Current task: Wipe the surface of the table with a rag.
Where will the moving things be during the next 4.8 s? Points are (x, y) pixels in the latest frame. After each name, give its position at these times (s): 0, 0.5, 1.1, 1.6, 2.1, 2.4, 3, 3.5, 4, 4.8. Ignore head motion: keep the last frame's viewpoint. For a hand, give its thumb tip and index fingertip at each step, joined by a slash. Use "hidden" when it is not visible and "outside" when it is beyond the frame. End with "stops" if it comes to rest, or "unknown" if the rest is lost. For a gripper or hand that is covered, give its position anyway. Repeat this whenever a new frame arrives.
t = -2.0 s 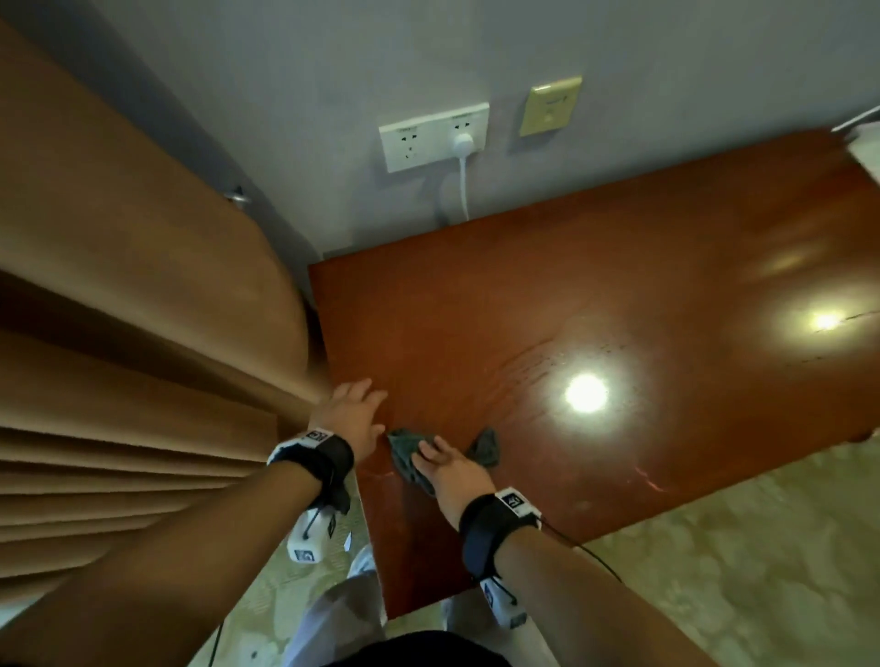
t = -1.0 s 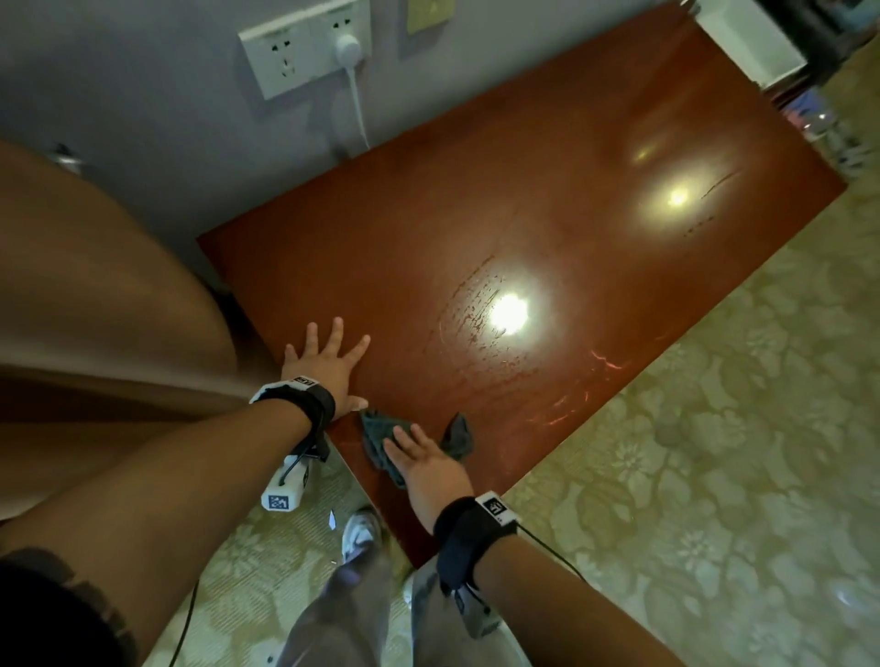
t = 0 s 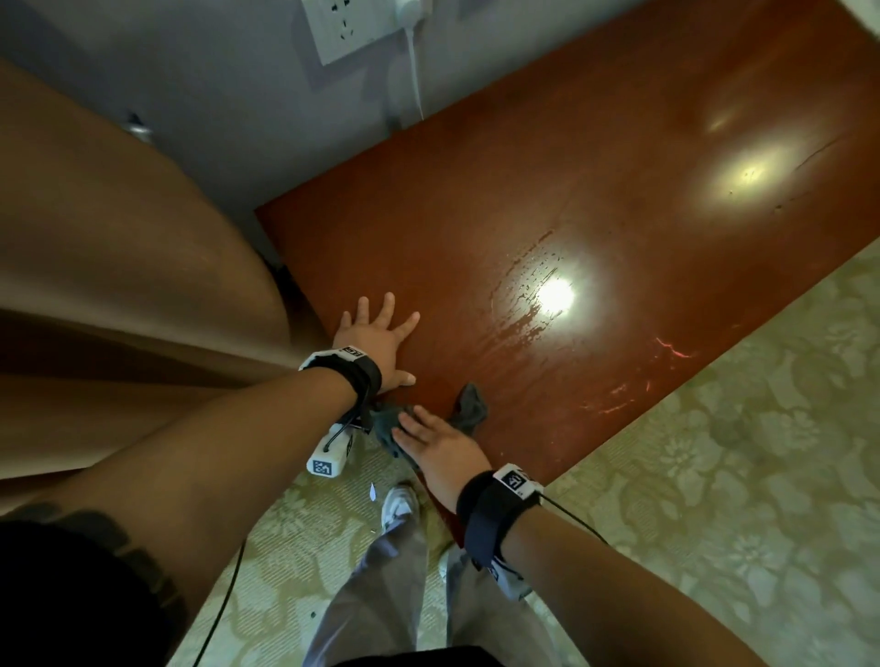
dark gray-green rag: (395, 428) (464, 369) (427, 420) (471, 403) (461, 411) (484, 395) (456, 450) (448, 491) (502, 423) (433, 508)
left hand: (415, 376)/(416, 311) (414, 378)/(415, 310) (414, 377)/(415, 311) (413, 378)/(414, 312) (414, 379)/(416, 312) (414, 379)/(416, 312) (414, 379)/(416, 313) (415, 444)/(422, 362) (413, 443)/(426, 356) (413, 443)/(425, 355)
right hand: (425, 450)/(392, 419) (503, 405)/(466, 354) (475, 434)/(424, 410) (516, 436)/(470, 389) (498, 435)/(465, 404) (517, 427)/(484, 384) (503, 471)/(459, 441) (485, 510)/(448, 477) (544, 448)/(503, 408) (477, 512)/(440, 490)

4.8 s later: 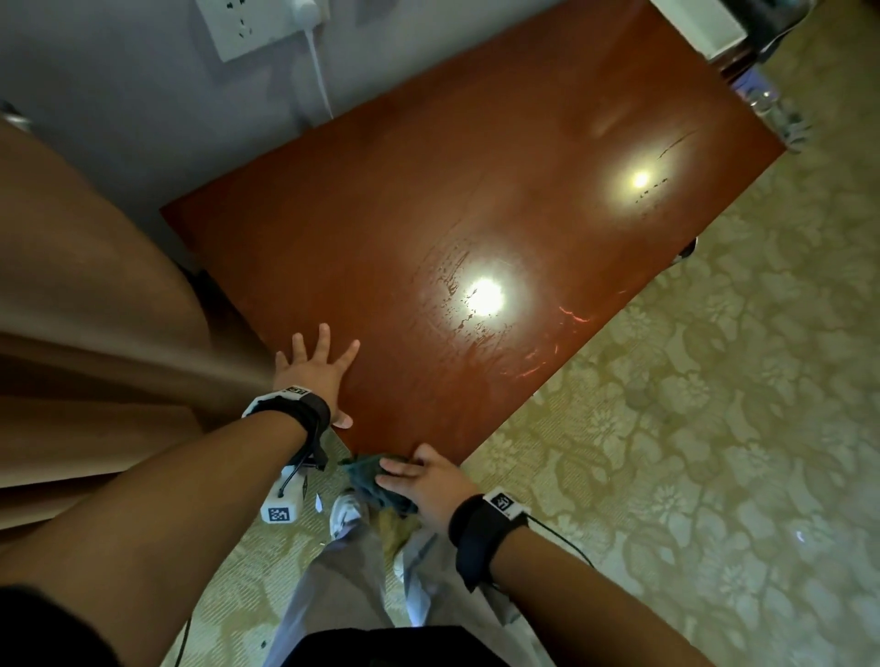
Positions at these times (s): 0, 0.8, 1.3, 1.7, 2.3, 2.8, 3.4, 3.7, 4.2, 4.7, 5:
dark gray-green rag: (373, 480) (593, 323) (654, 239) (626, 243) (610, 252) (554, 323) (567, 289) (522, 369) (577, 258) (493, 397) (513, 351)
left hand: (349, 424)/(353, 338) (458, 436)/(433, 369) (477, 432)/(448, 347) (481, 431)/(448, 344) (484, 434)/(440, 359) stops
right hand: (415, 477)/(379, 463) (626, 329)/(593, 309) (682, 251)/(655, 225) (652, 258)/(630, 232) (632, 272)/(609, 242) (590, 323)/(552, 311) (597, 305)/(565, 277) (551, 368)/(517, 357) (597, 275)/(573, 248) (523, 395)/(489, 384) (551, 350)/(508, 338)

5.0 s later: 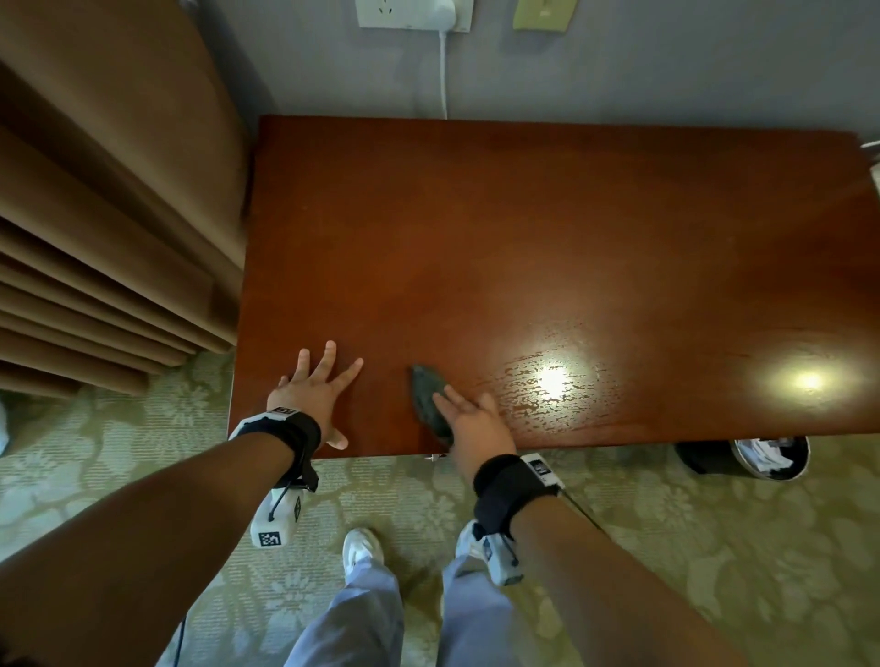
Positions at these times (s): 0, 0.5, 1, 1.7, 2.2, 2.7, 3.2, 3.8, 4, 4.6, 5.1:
dark gray-green rag: (429, 399) (417, 386) (349, 424) (363, 399) (366, 411) (564, 406) (669, 372) outside outside outside outside
left hand: (341, 446)/(359, 357) (341, 446)/(359, 359) (264, 458)/(279, 369) (261, 457)/(281, 365) (262, 457)/(281, 364) (289, 425)/(305, 358) (637, 372)/(632, 320) outside outside outside outside
right hand: (466, 425)/(436, 384) (444, 419)/(423, 374) (388, 449)/(350, 410) (382, 432)/(365, 382) (404, 439)/(371, 398) (582, 439)/(576, 396) (728, 393)/(704, 361) outside outside outside outside

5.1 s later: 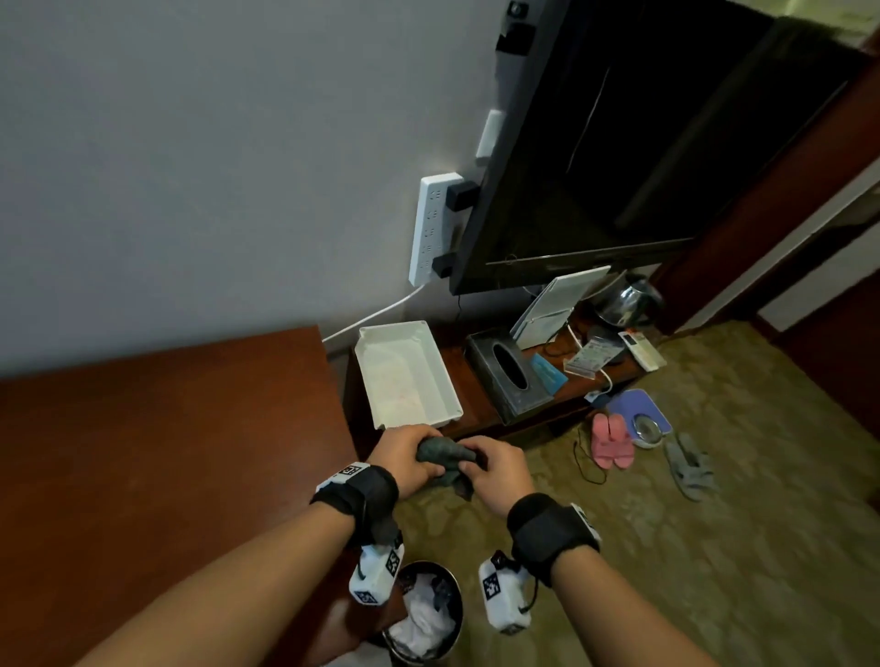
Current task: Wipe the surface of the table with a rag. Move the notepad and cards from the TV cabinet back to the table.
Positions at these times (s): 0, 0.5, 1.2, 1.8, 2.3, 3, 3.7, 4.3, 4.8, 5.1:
dark gray-green rag: (447, 458) (431, 398) (415, 418) (397, 415) (397, 415) (397, 415) (397, 415) (397, 415) (397, 415) hidden
white notepad board: (555, 308) (555, 308) (555, 308) (555, 308) (555, 308) (553, 304) (571, 299) (572, 303) (590, 297) (590, 321)
clear acrylic card stand: (593, 358) (593, 358) (593, 358) (593, 358) (593, 358) (593, 357) (612, 349) (590, 353) (630, 322) (624, 333)
left hand: (443, 469)/(443, 438) (423, 399)/(424, 381) (415, 416)/(411, 404) (482, 370)/(479, 367) (550, 372)/(551, 369) (562, 304)/(535, 297) (564, 301)/(564, 302) (566, 304)/(558, 301) (596, 304)/(576, 304) (601, 338)/(586, 338)
right hand: (460, 462)/(453, 449) (446, 389)/(444, 389) (433, 405)/(422, 396) (505, 361)/(501, 364) (585, 357)/(588, 359) (619, 346)/(606, 337) (645, 335)/(631, 337) (623, 339)/(612, 343) (656, 303)/(648, 303) (653, 307)/(643, 309)

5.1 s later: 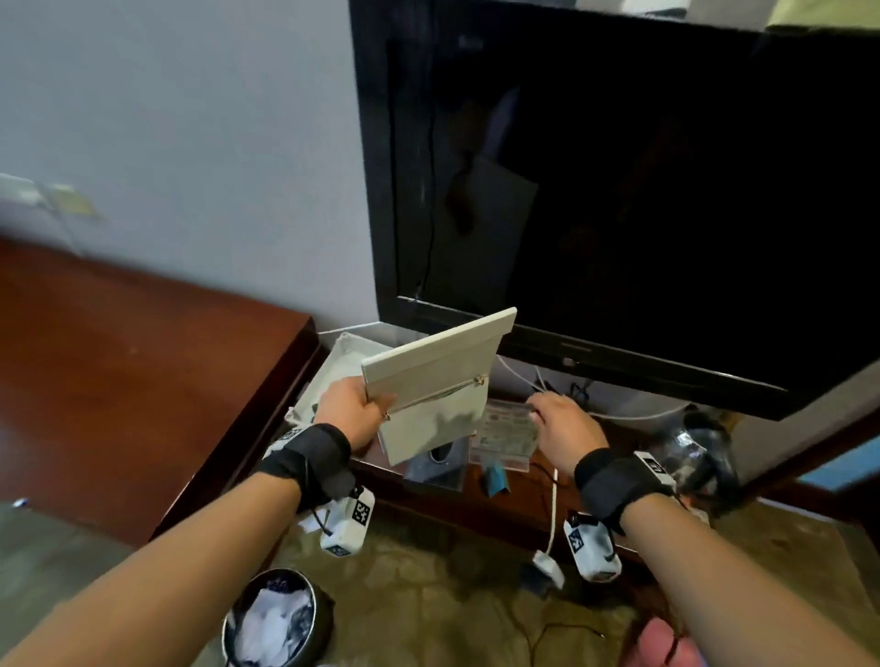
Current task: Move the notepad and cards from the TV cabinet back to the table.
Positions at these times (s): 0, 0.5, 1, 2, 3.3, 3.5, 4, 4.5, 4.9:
white notepad board: (435, 386) (155, 436) outside outside outside outside outside outside outside
clear acrylic card stand: (503, 435) (286, 450) (54, 465) outside outside (6, 249) (38, 256) (44, 255) (46, 259)
left hand: (390, 395)/(385, 390) (83, 464)/(83, 468) outside outside outside outside outside outside outside
right hand: (529, 411)/(524, 411) (276, 433)/(279, 427) (23, 439)/outside outside outside outside outside/(0, 210) stops

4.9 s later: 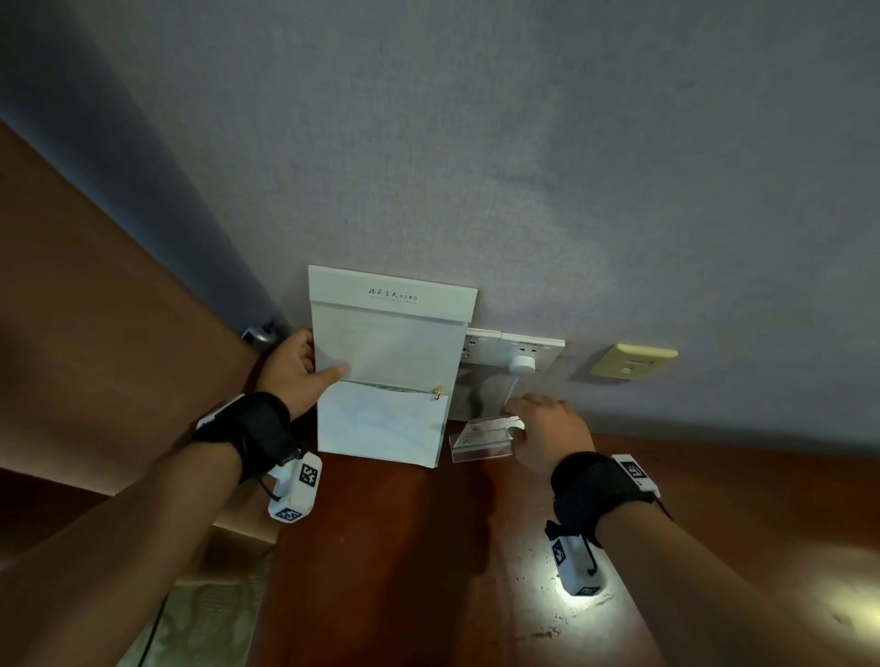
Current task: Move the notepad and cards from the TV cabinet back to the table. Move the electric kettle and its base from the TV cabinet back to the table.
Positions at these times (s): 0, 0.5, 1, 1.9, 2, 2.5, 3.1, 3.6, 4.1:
left hand: (347, 368)/(332, 342) (345, 387)/(325, 357) (339, 386)/(324, 372) (340, 395)/(310, 365) (357, 404)/(337, 379) (678, 654)/(651, 613) outside outside outside
right hand: (513, 426)/(503, 409) (513, 427)/(504, 420) (515, 427)/(506, 417) (532, 446)/(534, 415) (548, 471)/(550, 443) outside outside outside outside

